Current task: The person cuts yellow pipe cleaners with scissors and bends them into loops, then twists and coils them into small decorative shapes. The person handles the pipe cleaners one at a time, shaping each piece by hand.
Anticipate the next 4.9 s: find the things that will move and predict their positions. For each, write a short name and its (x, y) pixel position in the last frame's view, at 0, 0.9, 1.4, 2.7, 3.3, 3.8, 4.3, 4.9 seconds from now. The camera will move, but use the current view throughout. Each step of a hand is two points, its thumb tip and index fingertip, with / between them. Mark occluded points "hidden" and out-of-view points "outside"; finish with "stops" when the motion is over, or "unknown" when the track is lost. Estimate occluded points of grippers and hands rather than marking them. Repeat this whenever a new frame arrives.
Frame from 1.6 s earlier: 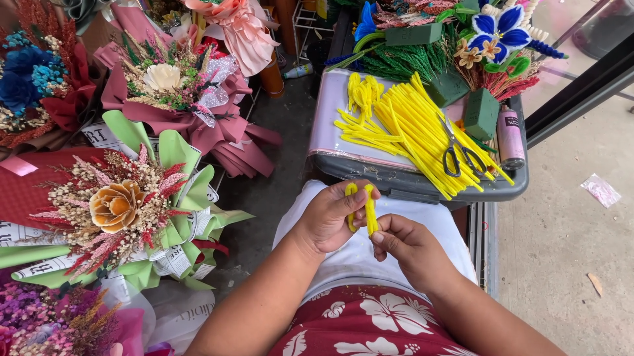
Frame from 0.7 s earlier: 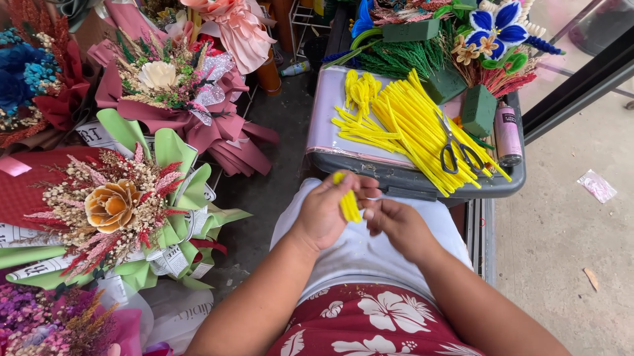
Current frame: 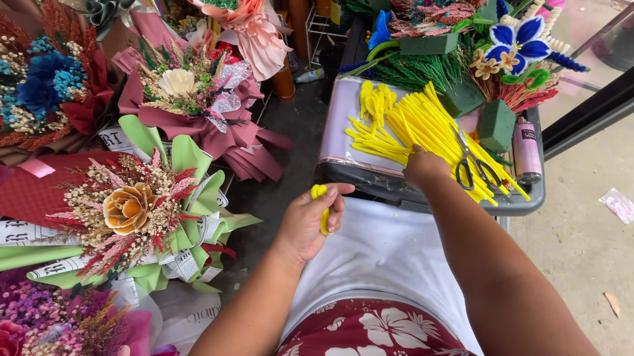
folded yellow pipe cleaner bundle: (322, 205) (338, 193) (333, 200) (378, 213) (376, 227) (379, 235) (379, 233) (377, 227)
short yellow pipe cleaner: hidden (411, 170) (395, 174) (411, 204) (410, 224) (400, 223) (405, 226) (395, 220)
left hand: (334, 190)/(348, 186) (353, 190)/(362, 189) (346, 199)/(356, 197) (397, 214)/(395, 212) (397, 229)/(392, 228) (406, 244)/(401, 235) (408, 244)/(404, 237) (407, 237)/(402, 231)
right hand: (406, 175)/(413, 163) (419, 193)/(423, 184) (409, 200)/(414, 189) (414, 236)/(411, 237) (396, 250)/(395, 240) (403, 250)/(407, 248) (404, 256)/(422, 251) (401, 266)/(415, 256)

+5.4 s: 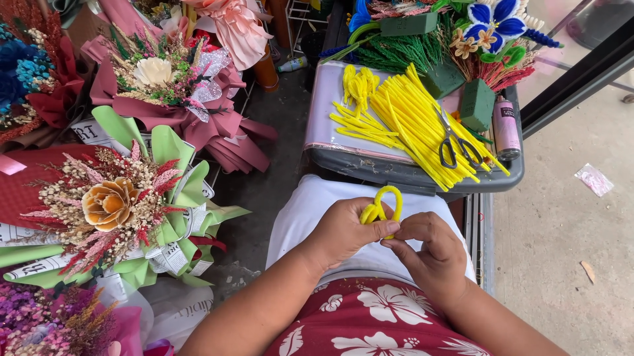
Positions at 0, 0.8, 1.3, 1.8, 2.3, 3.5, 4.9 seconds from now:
folded yellow pipe cleaner bundle: (369, 214) (365, 214) (366, 221) (361, 219) (362, 209) (351, 203) (376, 229)
short yellow pipe cleaner: (389, 202) (380, 199) (382, 206) (383, 216) (384, 209) (378, 212) (395, 227)
left hand: (397, 226)/(392, 220) (394, 216)/(384, 212) (396, 222)/(387, 215) (382, 237)/(389, 226) (386, 215)/(396, 217) (370, 197)/(380, 202) (398, 223)/(410, 224)
right hand: (386, 243)/(400, 236) (393, 233)/(396, 231) (394, 232)/(392, 230) (393, 245)/(389, 244) (390, 240)/(388, 241) (384, 241)/(385, 243) (398, 213)/(398, 197)

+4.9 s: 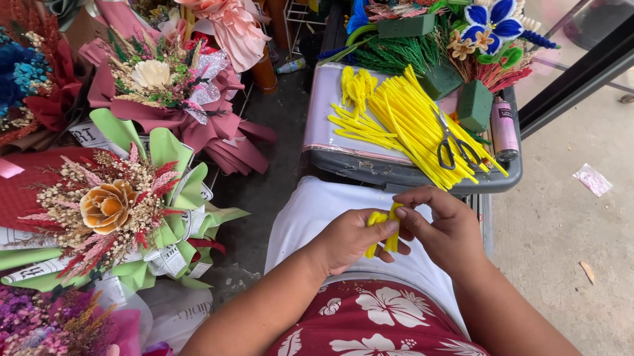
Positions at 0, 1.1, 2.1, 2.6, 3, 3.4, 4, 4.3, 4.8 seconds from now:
folded yellow pipe cleaner bundle: (374, 229) (363, 214) (366, 219) (362, 215) (364, 217) (362, 215) (361, 216) (362, 221) (355, 209)
short yellow pipe cleaner: (393, 227) (414, 202) (408, 207) (401, 211) (395, 216) (387, 218) (385, 219) (383, 228) (384, 216)
left hand: (397, 223)/(409, 224) (380, 206)/(389, 208) (396, 232)/(392, 220) (389, 218)/(386, 213) (390, 220)/(387, 215) (387, 215)/(386, 211) (389, 216)/(387, 210) (389, 223)/(387, 215) (383, 207)/(382, 202)
right hand: (396, 213)/(397, 198) (435, 187)/(443, 181) (424, 190)/(431, 183) (417, 203)/(416, 192) (405, 211)/(405, 197) (403, 205)/(401, 204) (402, 210)/(402, 199) (395, 217)/(397, 212) (378, 241)/(389, 194)

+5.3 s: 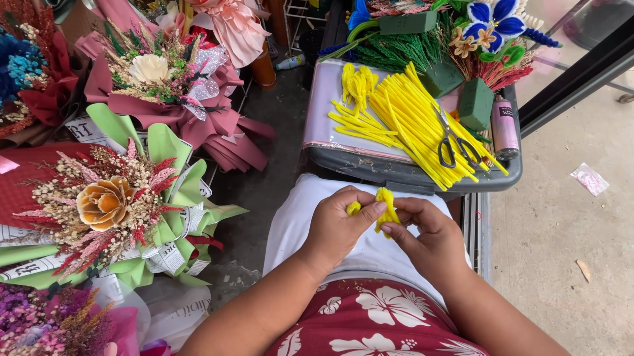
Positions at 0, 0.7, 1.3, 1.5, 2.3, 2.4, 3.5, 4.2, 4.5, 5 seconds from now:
folded yellow pipe cleaner bundle: (354, 208) (355, 203) (352, 204) (356, 207) (357, 206) (356, 204) (353, 204) (373, 244) (378, 229) (383, 216)
short yellow pipe cleaner: (386, 210) (387, 212) (388, 213) (389, 213) (384, 208) (384, 207) (374, 217) (387, 248) (409, 208) (422, 199)
left hand: (383, 202)/(379, 201) (383, 198)/(379, 198) (381, 200)/(379, 198) (385, 202)/(384, 204) (382, 197)/(376, 198) (382, 195)/(376, 198) (377, 200)/(369, 208) (381, 237)/(379, 235) (385, 220)/(393, 213) (391, 219)/(392, 221)
right hand: (385, 228)/(392, 201) (384, 228)/(387, 218) (385, 228)/(387, 222) (387, 227)/(389, 221) (374, 222)/(366, 237) (375, 223)/(368, 238) (382, 223)/(379, 205) (380, 231)/(376, 227) (437, 199)/(441, 192) (445, 185)/(447, 177)

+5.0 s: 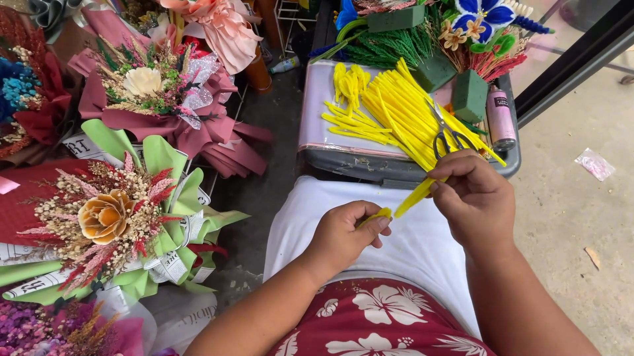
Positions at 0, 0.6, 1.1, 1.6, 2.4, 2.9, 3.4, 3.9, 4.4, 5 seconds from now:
short yellow pipe cleaner: (414, 198) (395, 216) (379, 222) (383, 229) (378, 211) (379, 208) (379, 209) (384, 223) (381, 215) (379, 221)
left hand: (385, 219)/(386, 221) (386, 220)/(387, 221) (383, 214)/(383, 215) (384, 214)/(387, 214) (377, 198)/(383, 199) (381, 199)/(398, 198) (381, 201)/(403, 200) (393, 214)/(407, 236) (393, 218)/(395, 243) (388, 228)/(389, 249)
right hand: (436, 183)/(437, 175) (395, 199)/(391, 193) (392, 206)/(393, 200) (389, 205)/(383, 202) (367, 219)/(359, 241) (371, 223)/(364, 245) (375, 224)/(364, 244) (391, 210)/(392, 192) (389, 202)/(385, 207) (387, 211)/(384, 208)

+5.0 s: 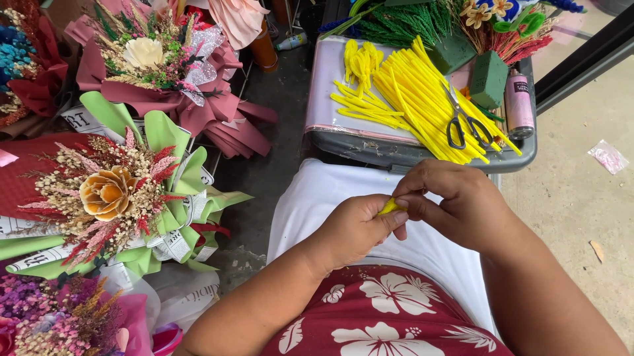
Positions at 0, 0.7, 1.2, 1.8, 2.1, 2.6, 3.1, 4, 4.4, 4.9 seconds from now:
folded yellow pipe cleaner bundle: (389, 207) (379, 223) (330, 208) (360, 202) (364, 203) (369, 200) (373, 201) (357, 192) (365, 196) (368, 200)
short yellow pipe cleaner: (390, 207) (380, 223) (331, 208) (361, 202) (364, 203) (369, 200) (373, 201) (357, 192) (365, 196) (368, 200)
long yellow pipe cleaner: hidden hidden (410, 110) (452, 97) (441, 115) (461, 276) (438, 286) (427, 262) (413, 247) (394, 240)
left hand: (399, 214)/(399, 236) (383, 229)/(386, 251) (337, 205)/(350, 222) (366, 197)/(383, 208) (366, 199)/(385, 213) (376, 205)/(391, 221) (378, 207)/(388, 227) (366, 198)/(382, 211) (369, 202)/(381, 218) (376, 206)/(385, 222)
right hand: (400, 197)/(396, 194) (385, 202)/(381, 209) (423, 151)/(417, 146) (427, 138)/(451, 130) (386, 193)/(388, 171) (389, 222)/(393, 221) (383, 230)/(383, 224) (390, 233)/(392, 232) (378, 226)/(377, 220) (388, 226)/(389, 224)

